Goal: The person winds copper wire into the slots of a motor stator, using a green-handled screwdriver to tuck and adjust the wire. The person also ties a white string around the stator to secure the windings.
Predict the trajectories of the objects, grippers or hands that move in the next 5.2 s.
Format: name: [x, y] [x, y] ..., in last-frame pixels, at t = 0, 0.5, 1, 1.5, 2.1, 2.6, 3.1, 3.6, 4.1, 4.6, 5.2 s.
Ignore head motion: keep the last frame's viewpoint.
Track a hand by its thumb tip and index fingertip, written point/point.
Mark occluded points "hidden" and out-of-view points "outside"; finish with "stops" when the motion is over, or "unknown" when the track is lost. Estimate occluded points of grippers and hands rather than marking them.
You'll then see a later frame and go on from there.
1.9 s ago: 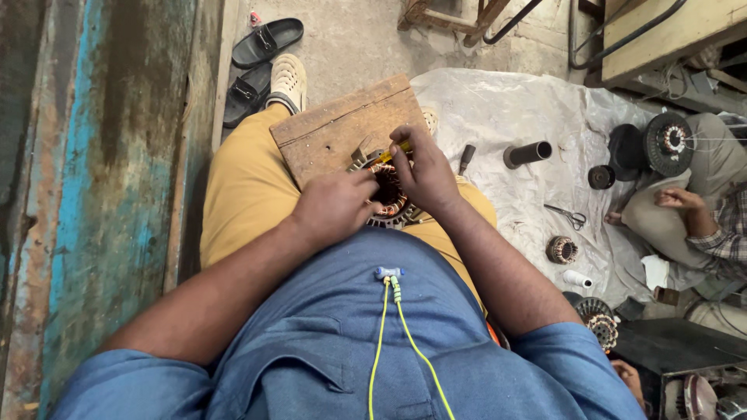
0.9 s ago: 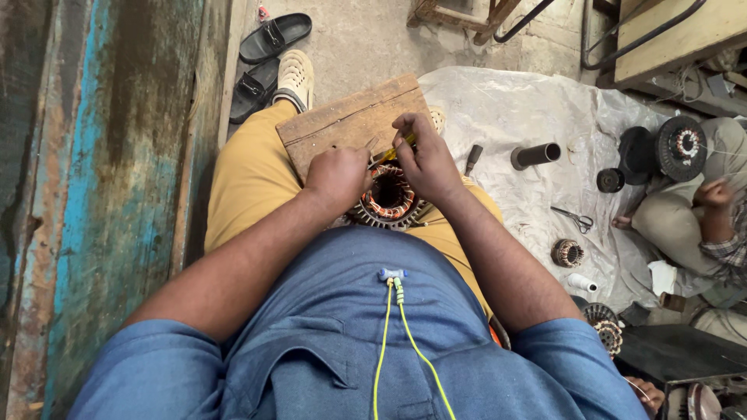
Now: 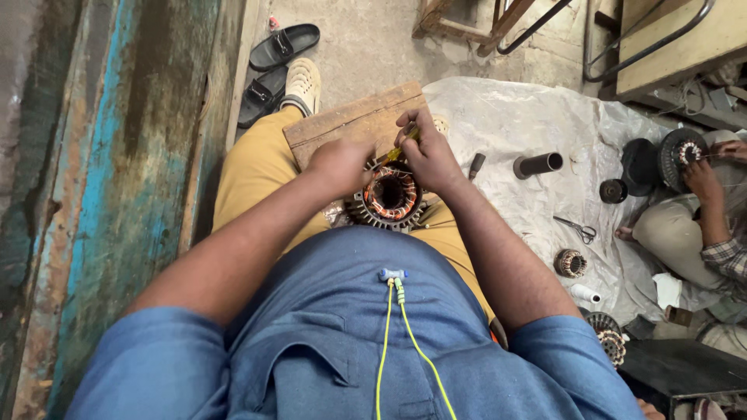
yellow-handled screwdriver: [396, 152] [396, 151] [390, 146] [407, 138] [386, 146] [391, 146] [399, 152] [413, 152] hidden hidden hidden
motor stator with copper windings: [391, 195] [387, 193] [389, 179] [391, 175] [389, 184] stops
white string: hidden [400, 171] hidden hidden hidden hidden hidden hidden hidden [420, 163] [416, 170]
left hand: [366, 177]/[364, 160] [356, 202]/[355, 167] [362, 184]/[357, 155] [357, 183]/[350, 155] [350, 192]/[344, 166] [352, 198]/[345, 171] stops
right hand: [407, 140]/[403, 124] [407, 139]/[405, 125] [398, 136]/[400, 119] [408, 136]/[410, 117] [389, 139]/[391, 121] [397, 138]/[397, 121] [405, 139]/[404, 128] [425, 147]/[431, 127] [386, 188]/[390, 176] [387, 186]/[394, 184] [383, 188]/[391, 188]

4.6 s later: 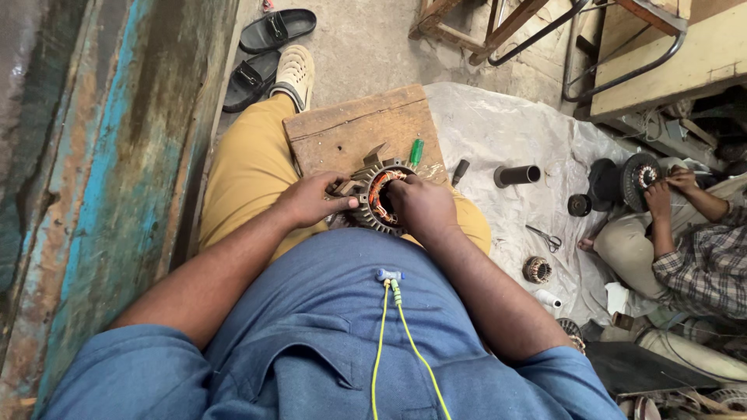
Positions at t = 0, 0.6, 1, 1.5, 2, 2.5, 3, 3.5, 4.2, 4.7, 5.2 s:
yellow-handled screwdriver: hidden hidden hidden hidden hidden hidden hidden hidden hidden [440, 193] [432, 167]
left hand: [355, 205]/[344, 178] [356, 206]/[345, 178] [357, 206]/[345, 179] [356, 207]/[345, 180] [356, 206]/[345, 179] [356, 208]/[346, 180] [357, 208]/[345, 180] [353, 206]/[344, 180] [359, 205]/[352, 174] [356, 201]/[350, 171] [369, 221]/[371, 176]
right hand: [394, 196]/[400, 195] [389, 197]/[397, 198] [387, 195]/[396, 195] [388, 196]/[396, 200] [391, 194]/[393, 195] [393, 195]/[397, 195] [391, 194]/[397, 197] [390, 191]/[395, 195] [385, 195]/[392, 194] [442, 180]/[428, 164] [446, 162]/[449, 153]

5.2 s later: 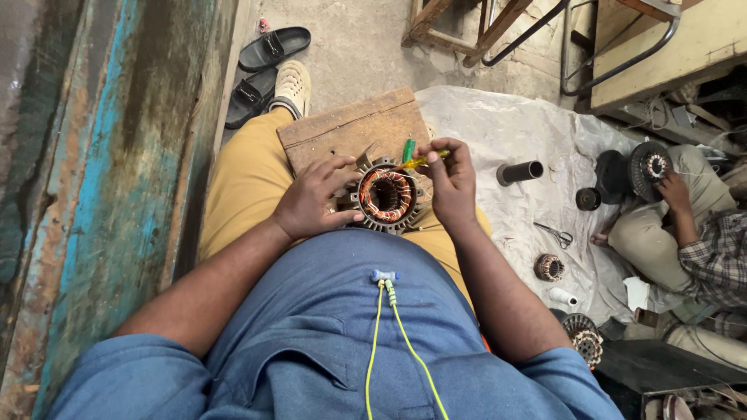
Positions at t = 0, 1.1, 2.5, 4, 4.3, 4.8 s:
left hand: [360, 218]/[359, 174] [373, 229]/[374, 176] [369, 233]/[376, 175] [373, 187]/[381, 166] [374, 174]/[382, 160] [378, 176]/[382, 165]
right hand: [431, 154]/[434, 146] [422, 157]/[423, 143] [420, 144]/[418, 138] [423, 148]/[422, 142] [444, 147]/[446, 139] [436, 146]/[438, 144]

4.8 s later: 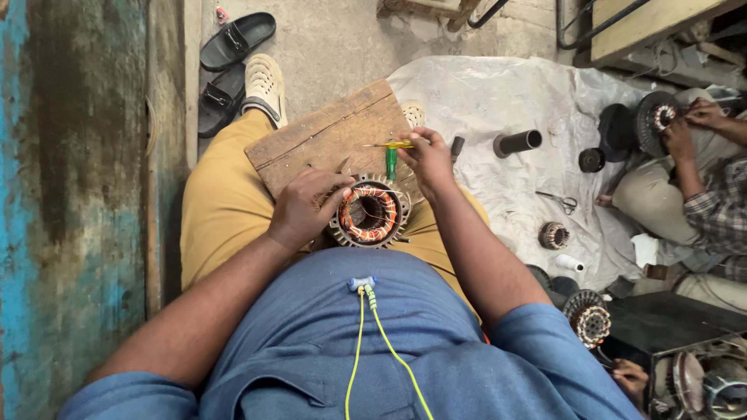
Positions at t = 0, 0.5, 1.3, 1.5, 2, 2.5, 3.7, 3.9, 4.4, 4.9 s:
yellow-handled screwdriver: [397, 145] [359, 150] stops
white string: [376, 188] [375, 189] [362, 194] [367, 193] [435, 237] [419, 211] [433, 213] [432, 213] [433, 215] [347, 184]
left hand: [346, 192]/[349, 180] [342, 193]/[344, 180] [342, 194]/[344, 185] [339, 188]/[339, 182] [338, 187]/[338, 182] [335, 187]/[336, 182] [344, 179]/[346, 176] [346, 165]/[347, 162] [351, 147]/[350, 145] [336, 133]/[337, 131]
right hand: [414, 135]/[416, 131] [400, 181]/[404, 174] [376, 228]/[371, 216] [384, 234]/[386, 228] [489, 261]/[487, 256] [518, 260]/[523, 239] [364, 225]/[363, 220] stops

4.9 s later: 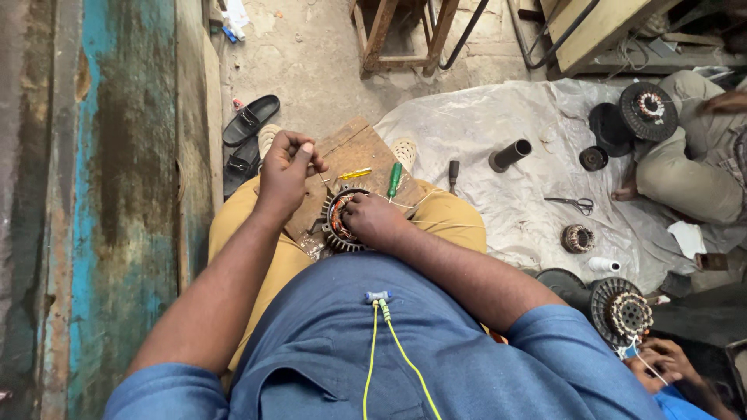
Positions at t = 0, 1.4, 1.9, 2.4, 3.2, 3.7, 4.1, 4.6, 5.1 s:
white string: [328, 187] [298, 178] [313, 162] [309, 169] [292, 168] [287, 176] [281, 178] [311, 185] [320, 183]
left hand: [311, 146]/[312, 145] [223, 58]/[209, 32] [326, 190]/[319, 167] [326, 182]/[321, 179] [251, 128]/[236, 123] [232, 132]/[211, 108] [323, 195]/[319, 180] [323, 192]/[306, 195] [315, 175]/[294, 177]
right hand: [355, 227]/[355, 221] [359, 226]/[347, 213] stops

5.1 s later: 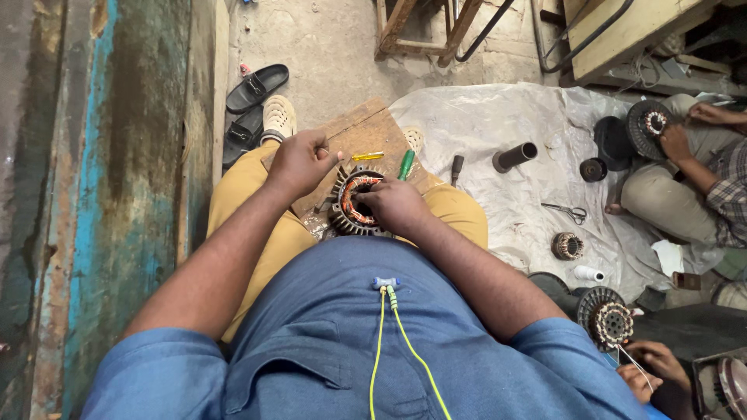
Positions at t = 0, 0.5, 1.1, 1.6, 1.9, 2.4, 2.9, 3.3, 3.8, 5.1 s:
white string: [343, 167] [335, 162] [331, 164] [314, 147] [321, 162] [321, 156] [316, 151] [310, 145] [323, 152] [325, 144]
left hand: [339, 157]/[317, 157] [334, 144]/[311, 146] [319, 128]/[305, 134] [199, 14]/outside [313, 138]/[290, 123] [351, 175]/[339, 177] [339, 162]/[336, 167] [199, 38]/[210, 50] [310, 155]/[285, 150] [347, 161]/[344, 164]

